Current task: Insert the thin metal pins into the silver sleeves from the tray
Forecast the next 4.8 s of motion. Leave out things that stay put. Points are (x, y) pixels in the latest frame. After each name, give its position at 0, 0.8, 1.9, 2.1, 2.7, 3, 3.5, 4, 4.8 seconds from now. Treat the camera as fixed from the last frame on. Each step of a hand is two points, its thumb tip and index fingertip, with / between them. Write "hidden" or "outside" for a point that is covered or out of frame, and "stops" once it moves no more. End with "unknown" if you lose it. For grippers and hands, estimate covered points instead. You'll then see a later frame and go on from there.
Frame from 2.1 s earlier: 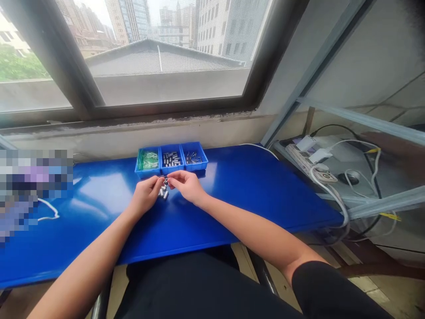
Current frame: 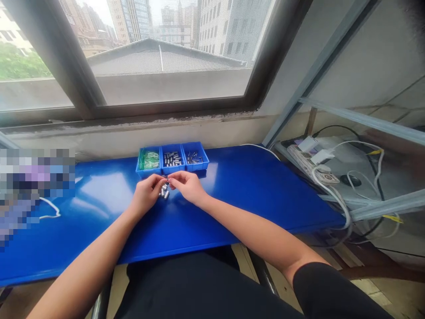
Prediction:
right hand: (167, 180)/(168, 179) (168, 178)/(168, 178) (168, 178)/(168, 178) (168, 179)/(168, 178) (168, 179)/(168, 179) (167, 182)/(166, 180) (169, 179)/(170, 179) (168, 177)/(170, 183) (170, 172)/(173, 188)

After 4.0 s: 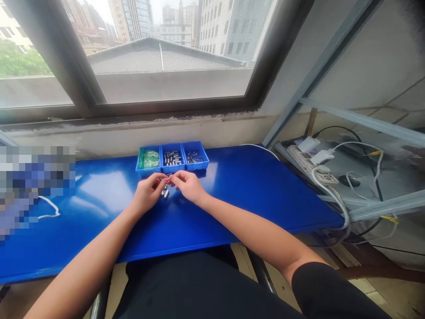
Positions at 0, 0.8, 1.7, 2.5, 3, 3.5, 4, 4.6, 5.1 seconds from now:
silver metal sleeve: (170, 179) (171, 179) (182, 166) hidden hidden hidden hidden hidden hidden
thin metal pin: (167, 178) (168, 177) (180, 164) hidden hidden hidden hidden hidden hidden
right hand: (168, 176)/(170, 182) (170, 172)/(173, 187) (180, 166)/(182, 167) (177, 177)/(174, 177) (177, 183)/(171, 181) (176, 183)/(171, 178) (170, 192)/(164, 189) (175, 191)/(165, 190) (175, 189)/(168, 191)

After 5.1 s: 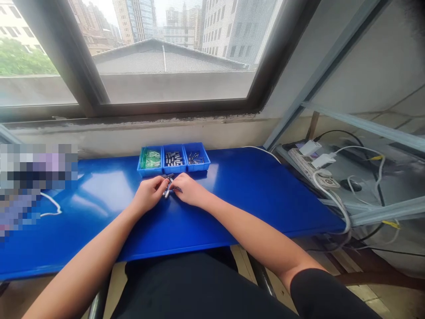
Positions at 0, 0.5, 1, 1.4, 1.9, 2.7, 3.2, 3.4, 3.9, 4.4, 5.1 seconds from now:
silver metal sleeve: (170, 186) (170, 186) (172, 181) (177, 177) (172, 177) stops
right hand: (176, 190)/(168, 192) (176, 189)/(169, 192) (175, 182)/(172, 181) (178, 176)/(180, 174) (174, 176)/(175, 175) (171, 179)/(171, 178) stops

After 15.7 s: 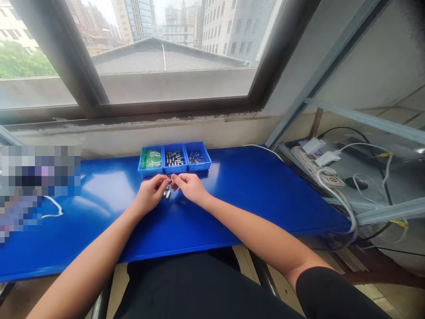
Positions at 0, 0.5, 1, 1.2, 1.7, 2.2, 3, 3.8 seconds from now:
silver metal sleeve: (172, 180) (174, 176) (190, 158) hidden hidden hidden hidden hidden
thin metal pin: (170, 179) (171, 175) (189, 157) hidden hidden hidden hidden hidden
right hand: (171, 175)/(172, 187) (173, 172)/(177, 179) (191, 159)/(192, 155) (189, 162)/(190, 155) (177, 186)/(171, 184) (178, 185)/(173, 181) (171, 181)/(174, 172) (170, 179)/(171, 177)

